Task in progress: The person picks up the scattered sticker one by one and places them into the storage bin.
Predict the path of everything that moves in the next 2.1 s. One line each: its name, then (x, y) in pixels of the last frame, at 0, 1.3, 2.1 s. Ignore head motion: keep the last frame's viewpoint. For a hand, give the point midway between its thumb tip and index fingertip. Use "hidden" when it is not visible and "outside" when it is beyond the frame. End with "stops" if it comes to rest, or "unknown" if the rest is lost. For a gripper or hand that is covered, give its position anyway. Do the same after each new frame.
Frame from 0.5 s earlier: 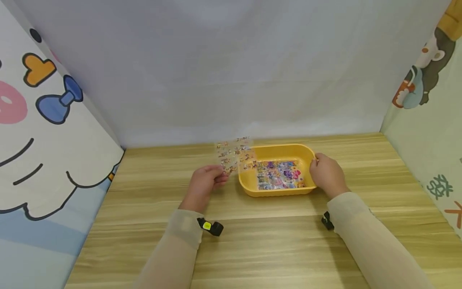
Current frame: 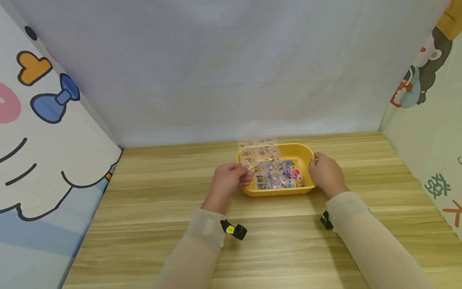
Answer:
clear cartoon sticker sheet: (260, 156) (274, 158) (276, 167)
left hand: (244, 165) (262, 163) (252, 162)

